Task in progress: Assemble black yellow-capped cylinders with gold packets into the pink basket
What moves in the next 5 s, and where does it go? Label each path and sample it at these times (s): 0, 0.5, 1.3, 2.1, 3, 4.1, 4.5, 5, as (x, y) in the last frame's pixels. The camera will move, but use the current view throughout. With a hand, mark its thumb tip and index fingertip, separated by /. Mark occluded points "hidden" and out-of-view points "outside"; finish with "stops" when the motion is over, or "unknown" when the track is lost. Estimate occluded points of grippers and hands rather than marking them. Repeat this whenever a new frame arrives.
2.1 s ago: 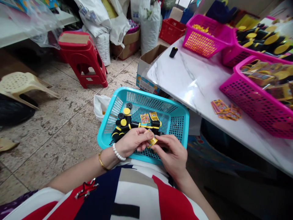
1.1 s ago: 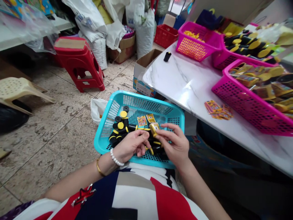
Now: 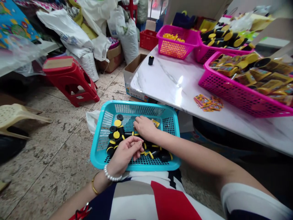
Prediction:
gold printed packet: (139, 131) (141, 136) (141, 138) (143, 140) (138, 137) stops
left hand: (142, 140)/(142, 141) (141, 139)/(139, 140) (141, 139)/(135, 138) (134, 139)/(136, 139) (138, 141)/(138, 141) (133, 136)/(133, 138) stops
right hand: (136, 126)/(136, 126) (142, 140)/(139, 130) (145, 134)/(147, 141) (147, 136)/(147, 145) (155, 133)/(154, 136) (154, 148)/(151, 145) (155, 139)/(149, 133) (156, 145)/(147, 137)

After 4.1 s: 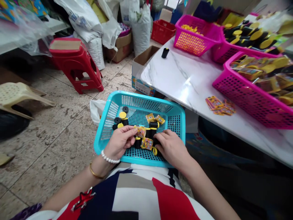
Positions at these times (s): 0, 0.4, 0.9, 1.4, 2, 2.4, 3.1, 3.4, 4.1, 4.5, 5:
black yellow-capped cylinder: (156, 142) (158, 138) (160, 138) (157, 137) (158, 136) (160, 138) (154, 134) (153, 137) (151, 138) (154, 134) (151, 135)
right hand: (157, 143)/(155, 140) (162, 135)/(155, 129) (162, 141)/(154, 132) (163, 132)/(153, 130) (160, 135)/(154, 128) (157, 144)/(155, 126) (155, 135)/(153, 129) (151, 137)/(153, 132) (149, 141)/(151, 133) (153, 137)/(152, 129) (151, 137)/(150, 131)

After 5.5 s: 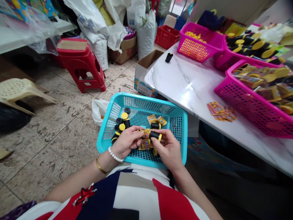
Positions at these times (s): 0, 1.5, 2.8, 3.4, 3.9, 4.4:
gold printed packet: (146, 134) (146, 141) (153, 141) outside hidden hidden
black yellow-capped cylinder: (155, 136) (148, 141) (154, 141) outside hidden hidden
left hand: (145, 132)/(144, 131) (152, 144)/(152, 140) (151, 133)/(150, 143) unknown
right hand: (152, 139)/(154, 132) (151, 149)/(153, 141) (149, 150)/(151, 133) outside (276, 84)/(280, 71) (160, 127)/(159, 124)

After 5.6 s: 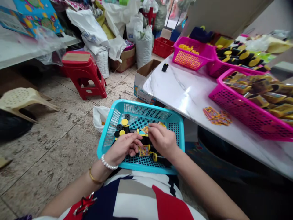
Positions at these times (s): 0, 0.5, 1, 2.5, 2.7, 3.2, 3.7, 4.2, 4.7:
gold printed packet: (146, 130) (145, 146) (146, 146) (143, 143) (142, 143) (143, 143) (145, 146) (145, 144) (149, 145)
black yellow-capped cylinder: hidden hidden hidden (154, 145) (153, 145) (151, 146) (150, 147) (148, 144) (150, 145)
left hand: (139, 134)/(142, 139) (145, 142)/(145, 142) (140, 141)/(142, 144) (142, 139)/(140, 140) (143, 138)/(141, 141) (142, 139)/(141, 141) (147, 145)/(146, 139) (149, 143)/(149, 140) (149, 144)/(149, 140)
right hand: (149, 133)/(146, 132) (147, 145)/(148, 152) (150, 142)/(152, 153) (155, 150)/(152, 143) (155, 149)/(153, 142) (154, 149)/(148, 140) (152, 152)/(149, 142) (153, 149)/(152, 141) (153, 150)/(153, 142)

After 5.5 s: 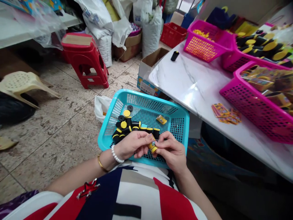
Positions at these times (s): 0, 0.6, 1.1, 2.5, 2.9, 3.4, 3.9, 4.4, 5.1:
gold printed packet: (152, 146) (150, 143) (153, 140) (157, 160) (155, 151) (155, 152) (155, 151) (151, 147) (152, 155)
black yellow-capped cylinder: (153, 147) (150, 144) (154, 141) (157, 161) (156, 152) (156, 153) (155, 152) (153, 148) (153, 155)
left hand: (154, 136)/(151, 143) (152, 132)/(150, 144) (155, 138)/(153, 138) (159, 149)/(155, 153) (157, 147)/(156, 143) (156, 161)/(163, 153) (156, 153)/(157, 143) (157, 154)/(157, 145) (154, 150)/(152, 151)
right hand: (156, 150)/(156, 146) (153, 151)/(150, 147) (155, 147)/(158, 138) (161, 165)/(164, 162) (157, 157)/(162, 146) (158, 156)/(158, 149) (158, 156)/(160, 144) (159, 153)/(160, 143) (158, 153)/(156, 147)

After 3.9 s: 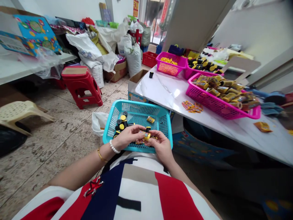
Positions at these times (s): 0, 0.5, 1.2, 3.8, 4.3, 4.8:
gold printed packet: (146, 137) (143, 135) (145, 141) (262, 76) hidden hidden
black yellow-capped cylinder: (146, 137) (145, 135) (145, 141) (262, 76) hidden hidden
left hand: (146, 135)/(147, 132) (147, 138)/(147, 133) (145, 135)/(144, 139) unknown
right hand: (148, 139)/(150, 133) (148, 137)/(149, 132) (148, 139)/(147, 136) (258, 78)/(261, 74) unknown

